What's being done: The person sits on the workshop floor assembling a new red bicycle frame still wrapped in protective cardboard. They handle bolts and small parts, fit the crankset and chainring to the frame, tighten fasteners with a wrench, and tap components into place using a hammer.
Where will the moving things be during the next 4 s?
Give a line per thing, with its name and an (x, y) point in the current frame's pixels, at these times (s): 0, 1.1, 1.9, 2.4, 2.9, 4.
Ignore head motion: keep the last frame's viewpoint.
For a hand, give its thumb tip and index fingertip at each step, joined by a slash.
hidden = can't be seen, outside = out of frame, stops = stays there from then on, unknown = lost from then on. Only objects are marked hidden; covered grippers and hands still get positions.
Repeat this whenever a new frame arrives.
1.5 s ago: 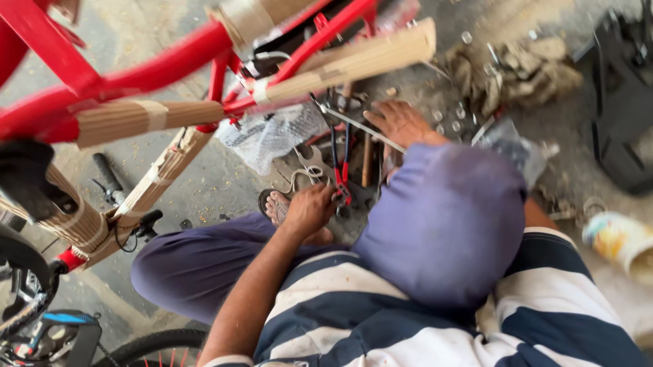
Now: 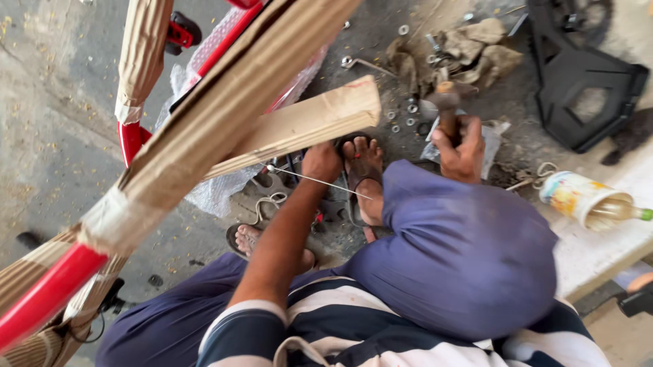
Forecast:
wooden-handled hammer: (447, 114) outside hidden hidden hidden hidden
left hand: (335, 148)/(332, 141) outside outside outside outside unknown
right hand: (438, 130)/(451, 122) (585, 232)/(593, 217) (269, 340)/(256, 278) unknown

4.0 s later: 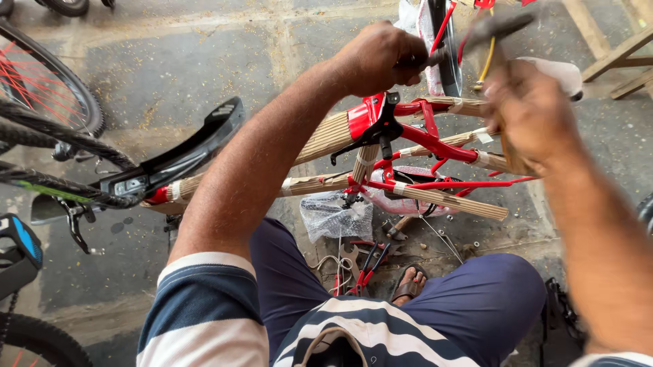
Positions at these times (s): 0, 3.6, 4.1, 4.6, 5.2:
wooden-handled hammer: (501, 71) (315, 33) (283, 36) (260, 14) (410, 150)
steel punch: (428, 61) (338, 75) (333, 79) (326, 80) (272, 130)
left hand: (416, 78)/(417, 65) (348, 83)/(347, 76) (345, 87)/(345, 81) (338, 88)/(338, 81) (291, 128)/(285, 122)
right hand: (529, 64)/(520, 77) (337, 38)/(344, 25) (305, 52)/(322, 42) (272, 43)/(278, 17) (404, 183)/(413, 143)

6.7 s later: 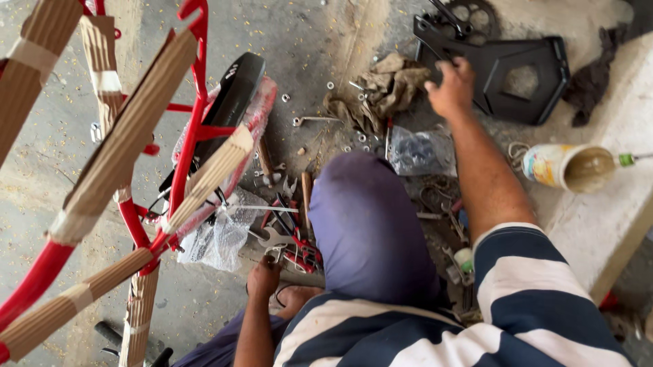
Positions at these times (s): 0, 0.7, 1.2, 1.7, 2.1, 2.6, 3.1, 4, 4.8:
black chainring with crank arm: (464, 24) (466, 22) (500, 39) (522, 32) (265, 221) (31, 362) (39, 334) outside outside
left hand: (283, 259)/(273, 255) (288, 254)/(281, 254) (292, 246)/(286, 241) (340, 258)/(314, 225) outside outside outside outside outside
right hand: (422, 77)/(433, 58) (436, 32)/(439, 17) (493, 38)/(504, 18) (534, 42)/(541, 35) (263, 256)/(267, 224) (83, 350)/(89, 327) (72, 327)/(87, 305) (85, 332)/(88, 304) (377, 124)/(392, 128)

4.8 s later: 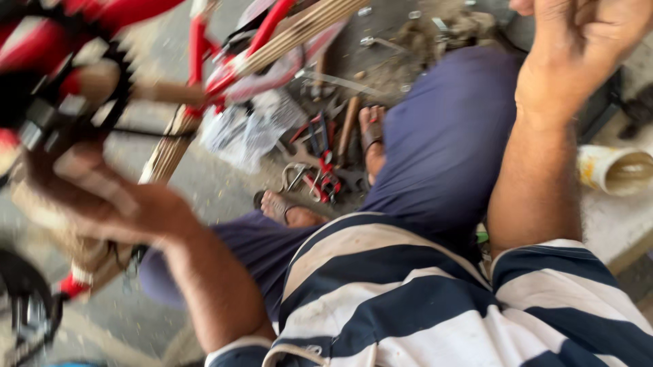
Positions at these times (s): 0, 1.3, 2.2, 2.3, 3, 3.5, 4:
black chainring with crank arm: (56, 87) (202, 112) stops
silver cotter pin: hidden (469, 13) (313, 167) (312, 169) (317, 180) stops
left hand: (81, 168)/(36, 157) (192, 168)/(191, 156) (313, 180)/(303, 167) (311, 173)/(306, 172) (317, 188)/(308, 177) stops
right hand: outside (472, 14)/(478, 3) (327, 162)/(322, 155) (325, 167)/(321, 159) (332, 176)/(333, 152) stops

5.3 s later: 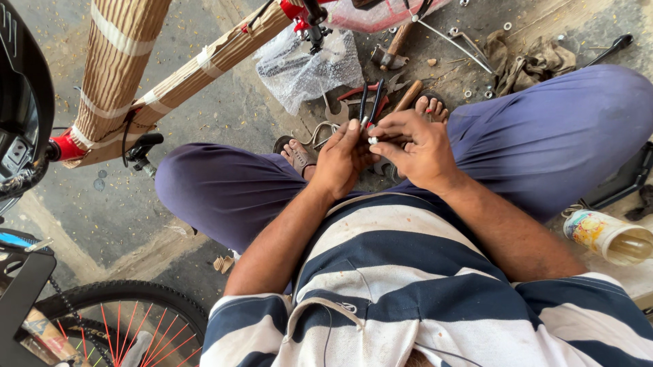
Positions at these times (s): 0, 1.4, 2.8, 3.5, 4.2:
black chainring with crank arm: (312, 10) outside outside outside outside
silver cotter pin: (372, 140) (406, 33) outside outside outside
left hand: (350, 122)/(365, 128) outside (329, 11)/(328, 4) unknown
right hand: (378, 145)/(387, 124) (422, 33)/(411, 30) outside outside outside

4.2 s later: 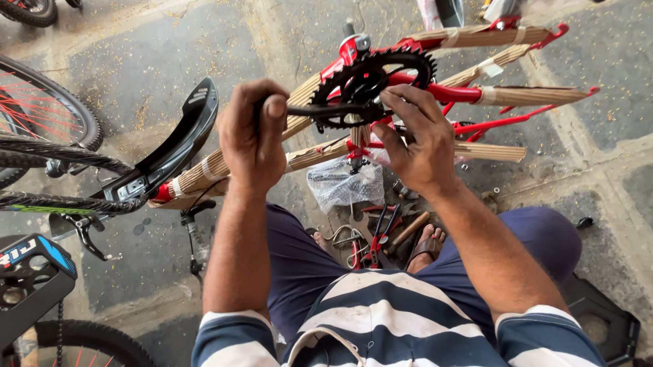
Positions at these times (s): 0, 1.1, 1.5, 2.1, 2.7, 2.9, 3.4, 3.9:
wooden-handled hammer: (406, 234) (402, 244) (390, 226) (426, 154) (544, 99) (484, 111) (462, 114) (439, 118)
black chainring with crank arm: (371, 90) (344, 102) (372, 84) (375, 82) (376, 82) (376, 82) (378, 82) (370, 84)
left hand: (280, 98)/(281, 97) (244, 179)/(265, 180) (267, 98)/(288, 94) (275, 90)/(297, 90) (279, 92)/(299, 91) (281, 94)/(300, 91) (287, 91)/(302, 91) (276, 90)/(291, 94)
right hand: (376, 127)/(386, 97) (395, 235)/(395, 230) (385, 239)/(388, 223) (425, 172)/(430, 152) (533, 127)/(505, 110) (500, 128)/(478, 112) outside/(620, 91) (464, 129)/(446, 123)

